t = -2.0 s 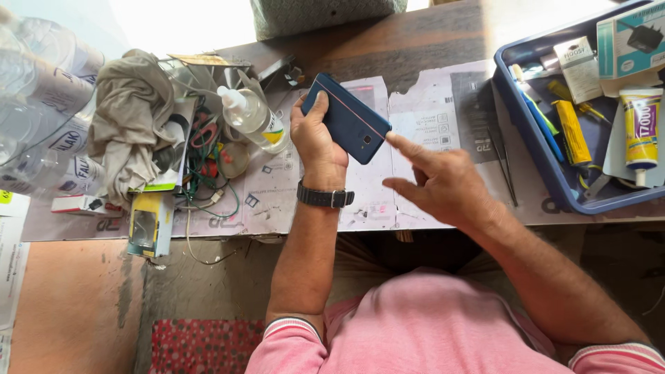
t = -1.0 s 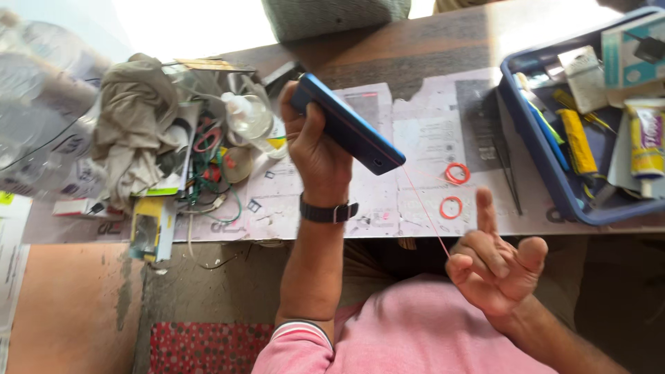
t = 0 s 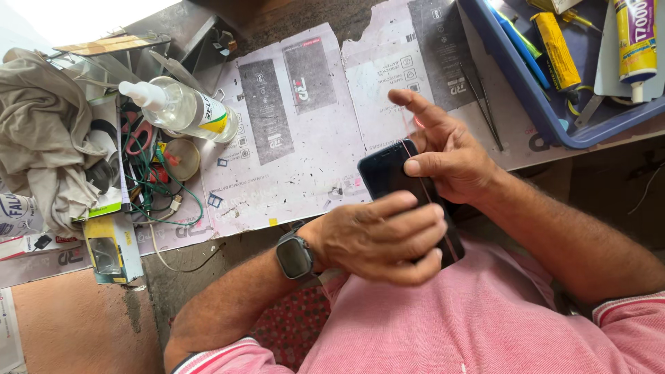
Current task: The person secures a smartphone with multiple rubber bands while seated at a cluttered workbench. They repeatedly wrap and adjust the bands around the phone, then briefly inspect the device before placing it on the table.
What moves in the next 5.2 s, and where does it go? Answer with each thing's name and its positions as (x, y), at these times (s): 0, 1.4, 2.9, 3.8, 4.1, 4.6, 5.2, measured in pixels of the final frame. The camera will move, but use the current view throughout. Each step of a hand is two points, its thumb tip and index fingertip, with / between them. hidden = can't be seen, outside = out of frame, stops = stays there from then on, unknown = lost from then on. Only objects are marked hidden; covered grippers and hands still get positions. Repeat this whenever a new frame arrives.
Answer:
blue smartphone: (409, 203) (387, 187) (347, 106) (351, 128) (362, 150) (359, 177) (359, 156)
red rubber band: (424, 192) (401, 191) (353, 96) (360, 129) (374, 150) (362, 179) (367, 161)
left hand: (420, 250)/(432, 256) (392, 141)/(396, 122) (296, 61)/(298, 53) (323, 77)/(324, 65) (361, 104)/(351, 67) (365, 124)/(361, 109) (368, 104)/(359, 93)
right hand: (409, 166)/(389, 92) (404, 182)/(378, 114) (401, 141)/(397, 109) (401, 125)/(396, 102) (389, 92)/(369, 77) (392, 121)/(384, 113) (394, 106)/(386, 122)

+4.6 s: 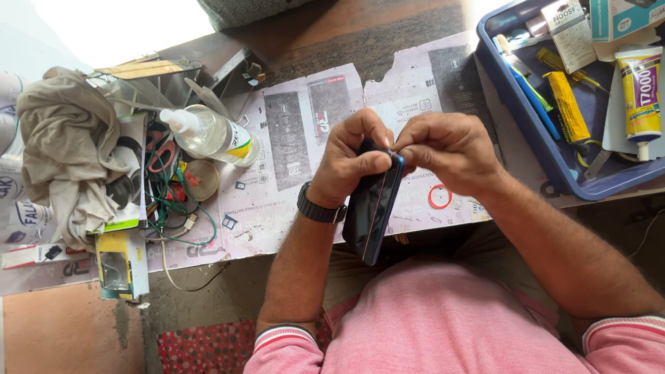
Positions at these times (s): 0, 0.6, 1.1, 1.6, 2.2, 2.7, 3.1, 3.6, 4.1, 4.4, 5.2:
blue smartphone: (374, 206) (374, 187) (376, 178) (376, 176) (382, 185) (390, 164) (375, 129) (380, 121) (377, 125) (376, 128) (380, 123)
red rubber band: (376, 208) (381, 191) (391, 181) (388, 185) (394, 195) (403, 167) (384, 120) (389, 108) (387, 115) (386, 116) (391, 114)
left hand: (384, 158)/(379, 144) (386, 140)/(377, 130) (391, 149)/(387, 122) (403, 166)/(397, 120) (416, 177)/(417, 134) (411, 148)/(403, 113) (367, 100)/(342, 91) (383, 102)/(348, 91) (378, 102)/(355, 88) (378, 103)/(355, 87) (379, 106)/(372, 97)
right hand: (407, 156)/(399, 149) (409, 143)/(400, 157) (409, 134)/(400, 129) (418, 148)/(407, 141) (418, 170)/(423, 160) (436, 145)/(440, 120) (413, 170)/(426, 148) (408, 135)/(415, 135) (409, 137)/(415, 136) (400, 136)/(407, 133) (149, 62)/(162, 67)

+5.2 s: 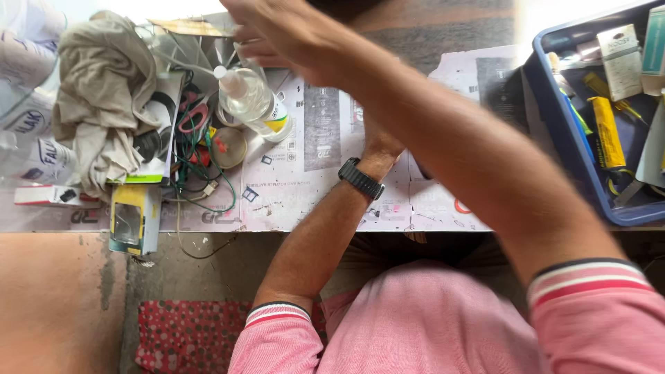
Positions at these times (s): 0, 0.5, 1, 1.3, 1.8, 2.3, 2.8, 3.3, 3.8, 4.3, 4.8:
blue smartphone: (427, 114) (428, 112) (422, 108) (419, 105) (425, 103) (430, 107) (432, 105) (431, 104) (441, 117) (441, 110) (431, 123)
red rubber band: (440, 107) (442, 106) (433, 98) (428, 93) (435, 93) (439, 98) (443, 88) (439, 76) (457, 116) (457, 105) (436, 116)
left hand: (426, 100)/(420, 90) (428, 84)/(413, 61) (406, 85)/(403, 80) (415, 77)/(403, 63) (423, 79)/(412, 60) (424, 78)/(414, 57) (430, 84)/(419, 65) (432, 82)/(420, 60) (448, 94)/(433, 59) (461, 109)/(445, 57) (445, 136)/(457, 69)
right hand: (233, 0)/(234, 14) (642, 146)/(573, 85) outside/(259, 2) (414, 68)/(417, 54) (447, 116)/(454, 116) (458, 112)/(461, 113) (451, 104)/(458, 106) (441, 96)/(452, 101) (468, 85)/(475, 80) (464, 95)/(464, 83) (466, 90)/(460, 95)

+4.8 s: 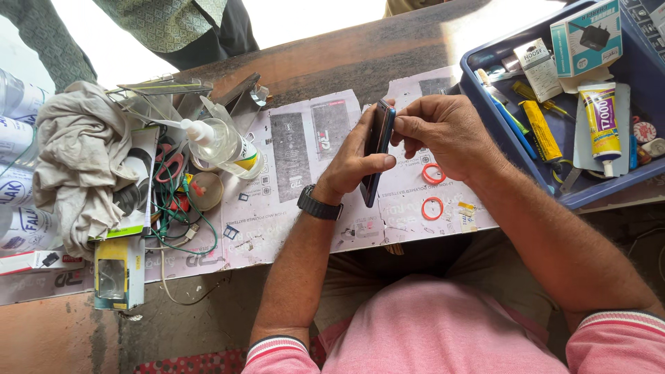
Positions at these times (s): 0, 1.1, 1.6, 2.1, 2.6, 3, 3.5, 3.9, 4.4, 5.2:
blue smartphone: (377, 152) (376, 170) (386, 178) (391, 184) (390, 184) (384, 183) (386, 174) (377, 166) (374, 164) (370, 158)
red rubber band: (379, 145) (381, 165) (406, 153) (418, 160) (411, 176) (433, 147) (395, 168) (398, 137) (401, 140) (394, 133)
left hand: (389, 161)/(390, 103) (378, 164)/(398, 111) (389, 178)/(412, 121) (398, 187)/(419, 132) (405, 187)/(418, 135) (391, 187)/(407, 130) (397, 184)/(396, 143) (388, 180)/(377, 147) (386, 172)/(369, 139) (381, 152)/(351, 118)
right hand: (398, 120)/(395, 125) (425, 127)/(415, 135) (462, 116)/(459, 130) (479, 102)/(495, 116) (447, 148)/(477, 125) (485, 86)/(508, 96) (481, 90)/(431, 78) (454, 82)/(417, 87) (434, 105)/(420, 111) (385, 141)/(379, 110)

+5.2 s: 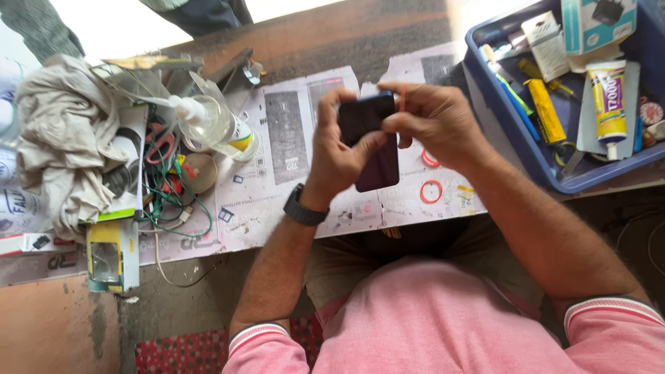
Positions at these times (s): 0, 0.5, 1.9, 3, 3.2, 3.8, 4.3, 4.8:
blue smartphone: (371, 141) (373, 146) (340, 119) (340, 118) (324, 109) (318, 106) (330, 123) (414, 228)
red rubber band: (397, 114) (384, 121) (353, 121) (374, 157) (368, 146) (387, 171) (400, 168) (418, 222)
left hand: (383, 135)/(352, 98) (378, 143)/(372, 112) (322, 91)/(310, 65) (325, 86)/(319, 65) (309, 80)/(300, 59) (286, 76)/(266, 48) (295, 116)/(256, 76) (417, 266)/(437, 271)
right hand: (388, 123)/(382, 90) (377, 139)/(376, 121) (399, 197)/(412, 194) (451, 291)/(467, 283) (455, 272)/(457, 251) (573, 250)/(486, 204) (553, 215)/(464, 175) (491, 184)/(424, 151)

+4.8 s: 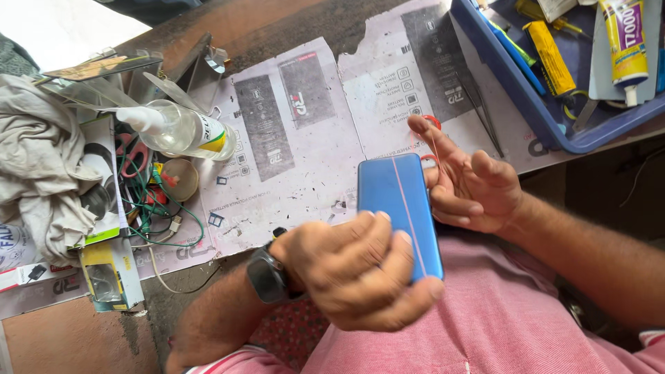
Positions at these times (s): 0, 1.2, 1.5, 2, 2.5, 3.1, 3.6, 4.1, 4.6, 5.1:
blue smartphone: (400, 220) (386, 164) (374, 166) (375, 175) (334, 104) (327, 94) (332, 93) (336, 105) (335, 111) (352, 90)
red rubber band: (407, 208) (399, 161) (388, 168) (389, 176) (340, 90) (334, 81) (337, 79) (340, 95) (341, 105) (356, 84)
left hand: (408, 262)/(428, 269) (393, 123)/(394, 107) (387, 127)/(392, 112) (389, 127)/(385, 98) (298, 57)/(293, 51) (280, 55)/(276, 54) (278, 58)/(274, 56) (288, 63)/(287, 58) (300, 63)/(298, 56) (306, 58)/(303, 48)
right hand: (487, 154)/(411, 122) (403, 138)/(393, 56) (392, 144)/(379, 61) (389, 148)/(365, 72) (384, 141)/(359, 111) (387, 98)/(404, 91) (388, 98)/(408, 100) (383, 129)/(378, 106) (383, 144)/(377, 126) (386, 120)/(390, 96)

